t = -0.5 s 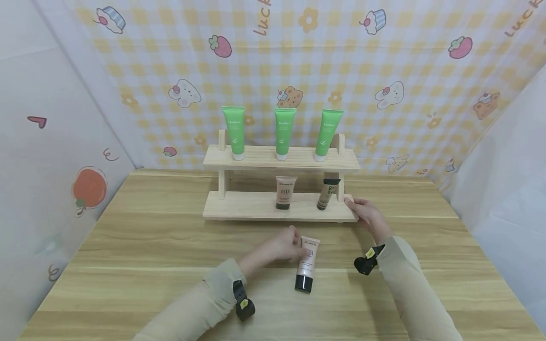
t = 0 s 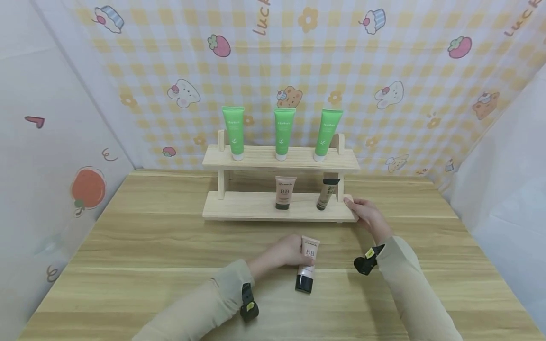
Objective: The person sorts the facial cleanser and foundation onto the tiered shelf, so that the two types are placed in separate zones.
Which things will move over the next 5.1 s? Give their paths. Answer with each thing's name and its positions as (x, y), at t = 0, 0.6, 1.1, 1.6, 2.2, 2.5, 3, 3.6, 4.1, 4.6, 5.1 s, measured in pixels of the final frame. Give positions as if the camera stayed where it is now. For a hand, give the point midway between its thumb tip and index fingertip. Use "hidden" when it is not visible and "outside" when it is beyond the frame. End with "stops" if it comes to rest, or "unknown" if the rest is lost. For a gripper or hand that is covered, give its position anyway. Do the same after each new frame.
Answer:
pale pink BB cream tube with black cap: (307, 263) (308, 264) (304, 261) (293, 253) (286, 250) (283, 247) (275, 244) (264, 237) (255, 226) (251, 214) (247, 205)
left hand: (307, 264) (310, 264) (304, 262) (292, 251) (285, 248) (281, 244) (273, 240) (262, 232) (252, 223) (247, 212) (242, 203)

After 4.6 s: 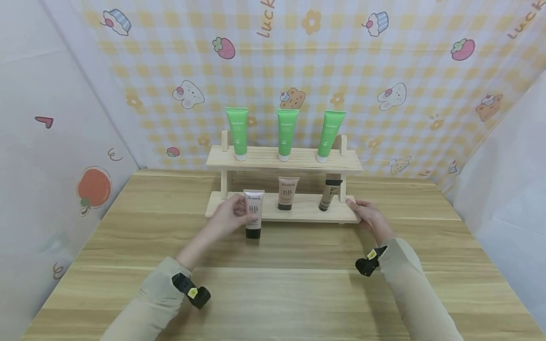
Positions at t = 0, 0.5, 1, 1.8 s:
pale pink BB cream tube with black cap: (253, 214) (250, 205) (245, 196) (241, 189)
left hand: (249, 212) (245, 203) (241, 194) (237, 188)

